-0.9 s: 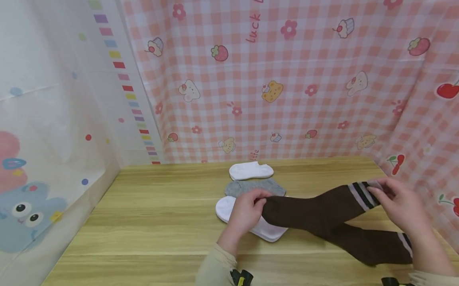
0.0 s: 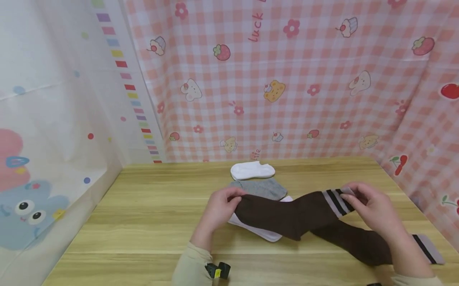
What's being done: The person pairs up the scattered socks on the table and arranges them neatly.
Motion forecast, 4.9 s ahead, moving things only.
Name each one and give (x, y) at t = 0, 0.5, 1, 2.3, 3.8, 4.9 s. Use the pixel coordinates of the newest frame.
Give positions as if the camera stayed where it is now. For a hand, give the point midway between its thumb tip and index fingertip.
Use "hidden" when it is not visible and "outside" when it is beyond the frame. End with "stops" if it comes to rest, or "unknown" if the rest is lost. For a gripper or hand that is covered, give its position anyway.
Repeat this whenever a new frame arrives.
dark brown sock with gray stripes: (296, 216) (285, 225) (278, 239) (277, 258) stops
left hand: (242, 194) (233, 199) (228, 208) (227, 225) (224, 228) (220, 229)
right hand: (336, 192) (326, 202) (320, 214) (313, 227) stops

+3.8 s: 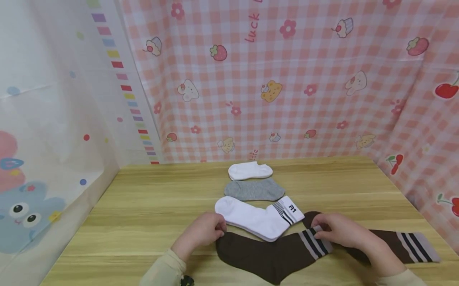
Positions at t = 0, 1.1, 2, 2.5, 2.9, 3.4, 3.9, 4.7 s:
left hand: (222, 228) (218, 230) (237, 215) (249, 211) (259, 212) (276, 210) (293, 206) (308, 203)
right hand: (308, 230) (308, 227) (321, 218) (327, 213) (331, 211) (347, 207) (363, 204) (380, 206)

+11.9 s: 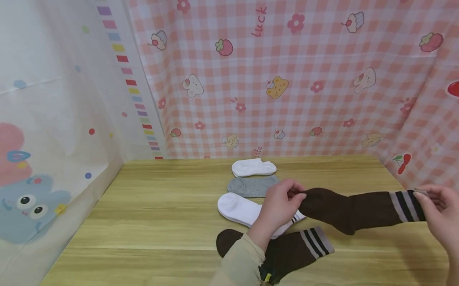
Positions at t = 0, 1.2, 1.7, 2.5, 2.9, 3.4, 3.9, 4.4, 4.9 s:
dark brown sock with gray stripes: (354, 211) (317, 220) (300, 225) (281, 239) (278, 251) (276, 256) stops
left hand: (300, 191) (265, 194) (251, 198) (233, 208) (230, 213) (230, 220) (228, 223) (225, 225) (224, 226)
right hand: (406, 189) (365, 192) (345, 196) (322, 205) (316, 215) (310, 221) stops

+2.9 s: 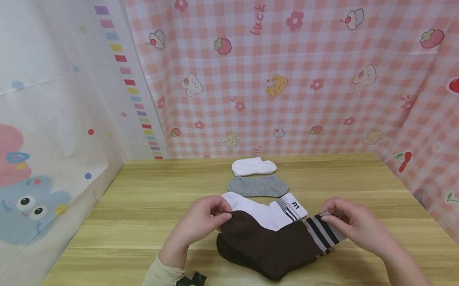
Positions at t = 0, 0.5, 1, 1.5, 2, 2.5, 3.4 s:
left hand: (229, 212) (230, 220) (228, 223) (225, 224) (224, 226) (221, 229) (220, 230)
right hand: (316, 214) (310, 220) (310, 218) (311, 218) (310, 220) (310, 222) (312, 225)

